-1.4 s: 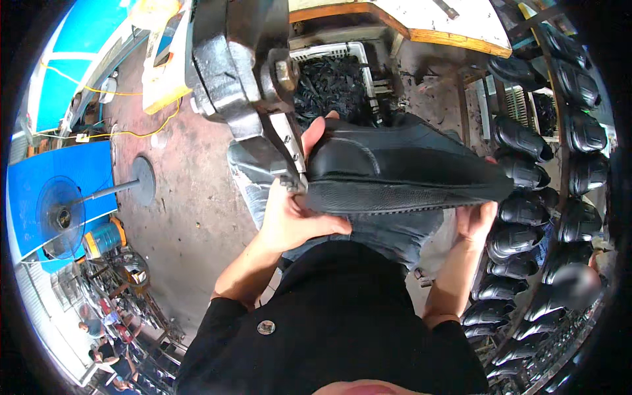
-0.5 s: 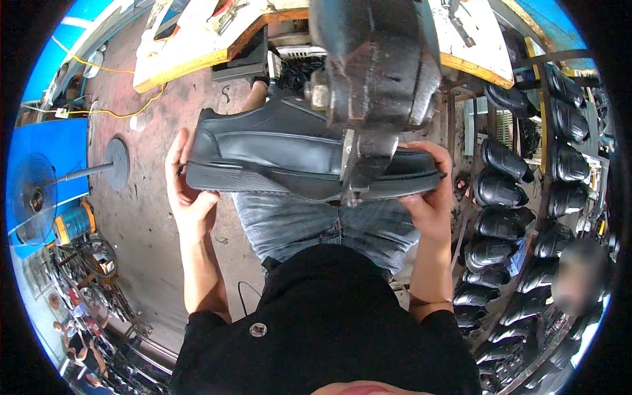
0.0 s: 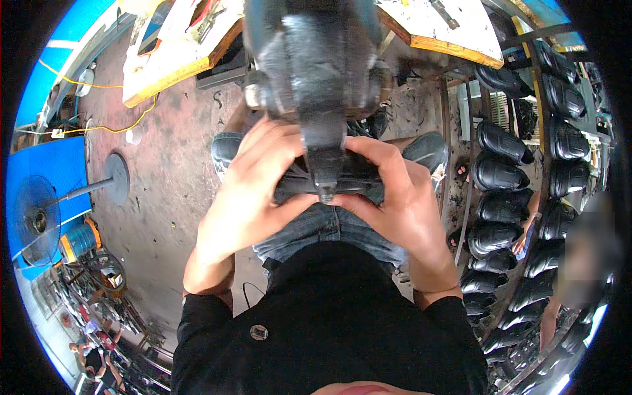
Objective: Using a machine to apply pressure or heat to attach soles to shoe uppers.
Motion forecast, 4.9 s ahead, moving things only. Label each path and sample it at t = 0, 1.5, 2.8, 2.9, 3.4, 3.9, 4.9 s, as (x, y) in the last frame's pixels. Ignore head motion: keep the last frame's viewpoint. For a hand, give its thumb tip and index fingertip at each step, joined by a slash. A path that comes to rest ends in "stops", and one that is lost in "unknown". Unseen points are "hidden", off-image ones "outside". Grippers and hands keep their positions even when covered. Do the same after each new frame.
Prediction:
black leather slip-on shoe: (331, 176) (360, 168) (316, 176) (321, 166) (334, 164) (397, 170) (506, 104)
left hand: (307, 194)/(318, 141) (251, 188)/(248, 159) (299, 221)/(263, 159) (310, 216)/(280, 160) (323, 214)/(295, 142) (319, 208)/(308, 171) (328, 195)/(330, 177)
right hand: (334, 197)/(354, 141) (418, 210)/(456, 124) (344, 211)/(353, 156) (347, 206)/(359, 154) (371, 202)/(386, 144) (463, 224)/(505, 153) (462, 103)/(488, 93)

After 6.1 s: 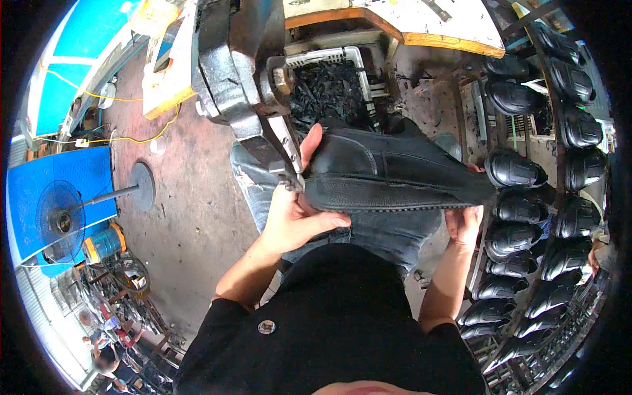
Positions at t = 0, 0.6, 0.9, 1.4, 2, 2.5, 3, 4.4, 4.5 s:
black leather slip-on shoe: (395, 173) (354, 165) (301, 157) (310, 169) (335, 179) (333, 163) (376, 166) (374, 174) (368, 177)
left hand: (349, 226)/(310, 130) (260, 200)/(232, 144) (222, 198)/(200, 149) (297, 196)/(290, 138) (327, 210)/(321, 158) (328, 210)/(319, 161) (331, 205)/(315, 148) (271, 192)/(274, 155) (269, 191)/(270, 154)
right hand: (470, 206)/(470, 168) (426, 189)/(447, 133) (366, 185)/(379, 126) (324, 194)/(325, 135) (336, 209)/(349, 146) (337, 198)/(354, 129) (420, 188)/(437, 122) (425, 195)/(487, 104) (412, 206)/(479, 103)

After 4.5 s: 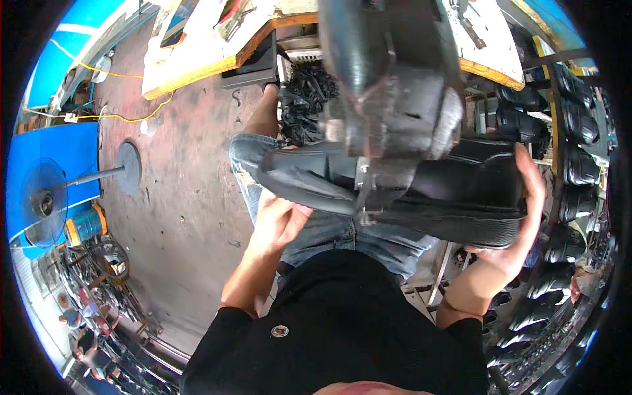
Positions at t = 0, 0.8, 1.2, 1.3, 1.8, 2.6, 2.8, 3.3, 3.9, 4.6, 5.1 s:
black leather slip-on shoe: (400, 196) (344, 197) (347, 200) (348, 200) (364, 186) (401, 185) (426, 194) (531, 191) (530, 162) stops
black leather slip-on shoe: (518, 196) (518, 196) (518, 196) (518, 196) (518, 196) (518, 196) (518, 196) (518, 196) (525, 202) (512, 218) (449, 201)
left hand: (290, 196)/(290, 154) (326, 233)/(330, 151) (330, 223)/(316, 160) (338, 230)/(317, 159) (356, 225)/(336, 169) (357, 224)/(338, 178) (346, 219)/(348, 175) (349, 186)/(348, 168) (350, 201)/(354, 188) (372, 208)/(374, 175) (368, 235)/(340, 151)
right hand: (456, 237)/(520, 150) (366, 231)/(398, 142) (349, 237)/(383, 138) (350, 228)/(402, 143) (385, 228)/(401, 173) (449, 232)/(448, 173) (456, 253)/(497, 190) (516, 207)/(532, 212) (493, 194)/(516, 192) (508, 264)/(516, 254) (513, 241)/(513, 200)

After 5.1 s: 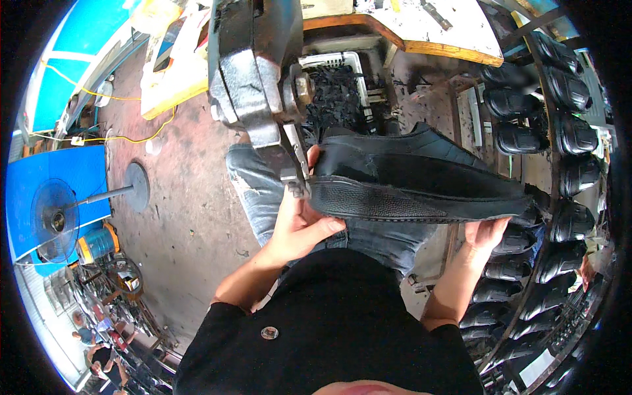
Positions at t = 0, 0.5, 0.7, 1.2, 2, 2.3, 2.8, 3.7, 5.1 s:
black leather slip-on shoe: (415, 180) (405, 173) (396, 170) (388, 172) (318, 169) (334, 176) (329, 167) (356, 169) (325, 183)
left hand: (341, 223)/(304, 146) (347, 231)/(321, 159) (350, 230)/(324, 160) (312, 211)/(282, 149) (247, 198)/(176, 152) (309, 197)/(315, 140) (315, 210)/(307, 159) (293, 186)/(291, 154) (317, 221)/(286, 169)
right hand: (508, 220)/(503, 178) (528, 215)/(525, 175) (530, 217)/(530, 176) (501, 227)/(507, 161) (352, 198)/(364, 143) (336, 204)/(348, 148) (351, 212)/(373, 136) (449, 215)/(484, 120) (349, 225)/(367, 155)

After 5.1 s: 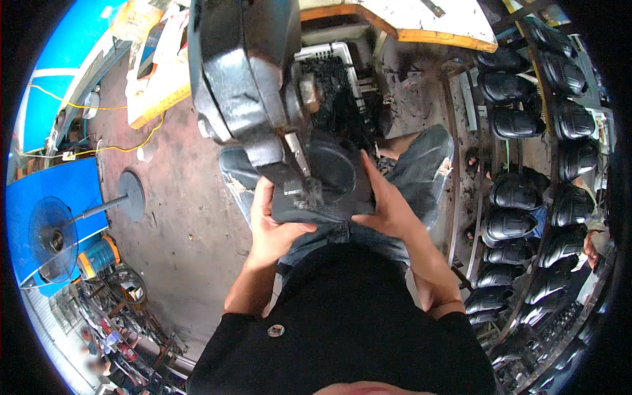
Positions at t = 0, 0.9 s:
black leather slip-on shoe: (324, 183) (364, 173)
left hand: (318, 223)/(282, 170) (331, 216)/(302, 168)
right hand: (350, 221)/(364, 149) (419, 214)/(424, 144)

